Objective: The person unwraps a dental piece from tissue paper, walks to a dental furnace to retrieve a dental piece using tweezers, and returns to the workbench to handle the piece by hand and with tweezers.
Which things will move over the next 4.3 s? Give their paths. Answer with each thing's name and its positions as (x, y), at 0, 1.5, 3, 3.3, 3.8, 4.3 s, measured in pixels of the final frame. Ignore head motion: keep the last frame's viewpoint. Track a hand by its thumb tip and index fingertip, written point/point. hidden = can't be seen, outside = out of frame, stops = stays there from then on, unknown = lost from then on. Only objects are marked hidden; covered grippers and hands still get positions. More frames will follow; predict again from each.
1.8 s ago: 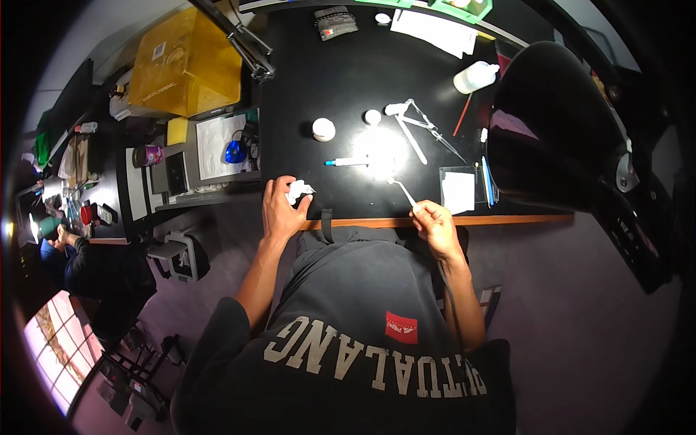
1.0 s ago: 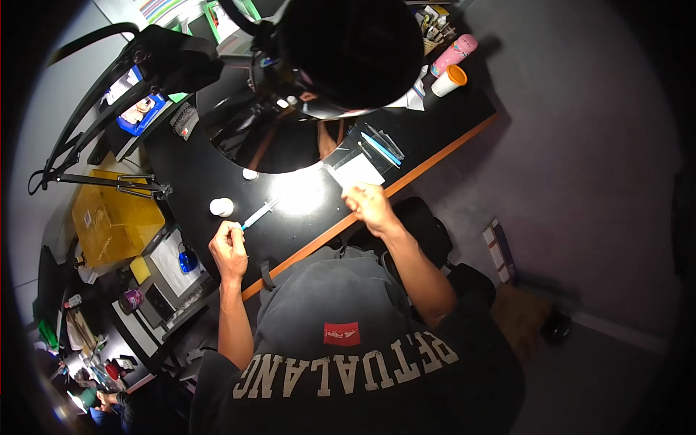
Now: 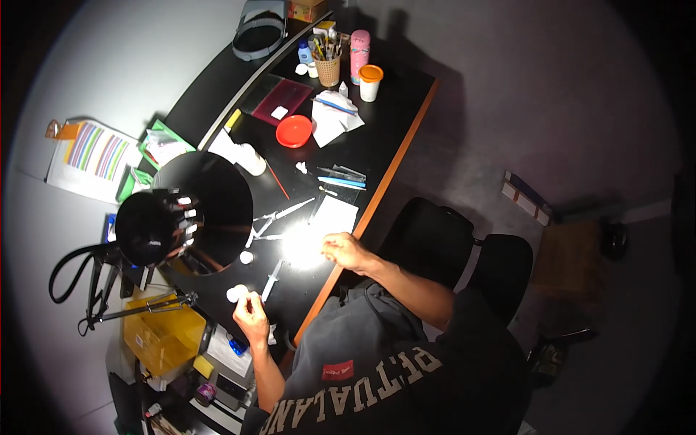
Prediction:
left hand: (254, 293)/(258, 298) (262, 280)/(264, 286) (277, 285)/(272, 275) (276, 285)/(270, 276) (281, 290)/(254, 269) (265, 324)/(253, 324)
right hand: (322, 248)/(323, 255) (319, 268)/(320, 273) (305, 279)/(308, 283) (305, 281)/(308, 285) (307, 279)/(310, 283) (318, 265)/(323, 271)

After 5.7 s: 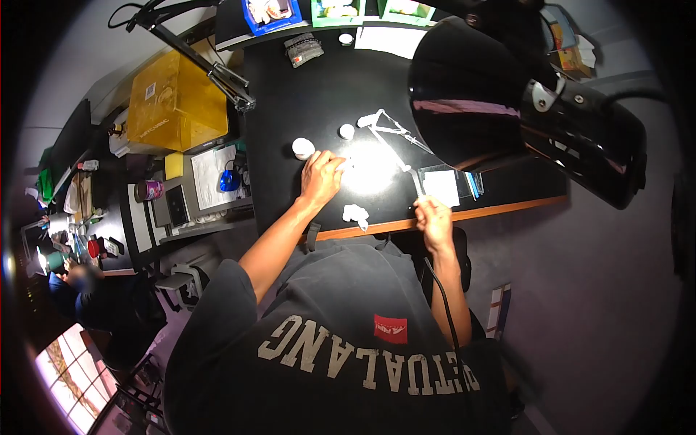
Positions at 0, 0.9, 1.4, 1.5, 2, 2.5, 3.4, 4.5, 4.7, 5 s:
metal tweezers: (419, 187) (423, 185) (394, 199) (394, 200) (392, 200) (388, 200) (383, 202) (385, 199) stops
small white dental piece: (407, 169) (418, 162) hidden hidden hidden (375, 187) (370, 187) (372, 182) stops
left hand: (341, 172)/(343, 162) (356, 174)/(359, 167) (361, 186)/(363, 171) (368, 192)/(368, 172) (373, 189)/(374, 179) (374, 191)/(374, 178) (366, 189)/(367, 174) (370, 189)/(367, 162) stops
right hand: (420, 200)/(416, 205) (430, 191)/(425, 195) (399, 206)/(397, 216) (398, 208)/(396, 217) (397, 208)/(395, 216) (396, 208)/(393, 218) (389, 210)/(387, 219) (394, 208)/(390, 217) stops

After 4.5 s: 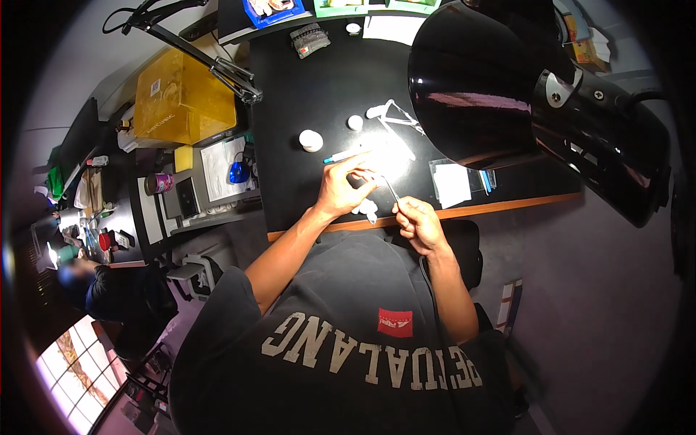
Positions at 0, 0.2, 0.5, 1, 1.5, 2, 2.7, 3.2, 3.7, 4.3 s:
metal tweezers: (393, 192) (395, 191) (396, 192) (403, 193) (405, 195) (405, 194) (429, 182) (400, 195) (411, 188) (403, 193)
small white dental piece: (380, 175) (383, 174) (384, 174) (395, 176) (397, 179) (398, 176) (418, 162) hidden hidden hidden
left hand: (378, 182)/(374, 154) (379, 181)/(374, 154) (381, 181)/(379, 156) (391, 187)/(391, 170) (394, 187)/(393, 174) (391, 186)/(389, 164) (357, 195)/(355, 183) (353, 194)/(351, 180) (354, 194)/(355, 181) (360, 203)/(361, 195)
right hand: (403, 202)/(398, 211) (405, 201)/(400, 209) (406, 201)/(400, 209) (412, 205)/(406, 214) (414, 210)/(407, 219) (415, 207)/(407, 215) (431, 190)/(427, 197) (406, 205)/(404, 214) (416, 196)/(413, 205) (410, 203)/(408, 211)

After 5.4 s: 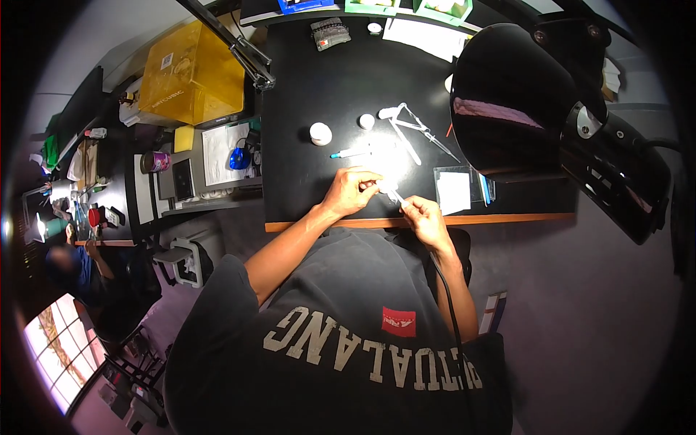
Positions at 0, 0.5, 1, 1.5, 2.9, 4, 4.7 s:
metal tweezers: (399, 198) (396, 199) (395, 200) (413, 185) (405, 178) stops
small white dental piece: hidden hidden (375, 184) (372, 186) (385, 196) (383, 207) (387, 207)
left hand: (379, 189)/(382, 173) (376, 189)/(378, 178) (373, 188)/(376, 178) (375, 191)/(373, 183) (379, 203)/(377, 180) (374, 208)/(378, 176) (380, 212)/(380, 197)
right hand: (404, 204)/(402, 214) (400, 205)/(399, 215) (399, 205)/(396, 214) (415, 192)/(420, 189) (391, 202)/(391, 194) (385, 212)/(385, 205) (393, 214)/(389, 209)

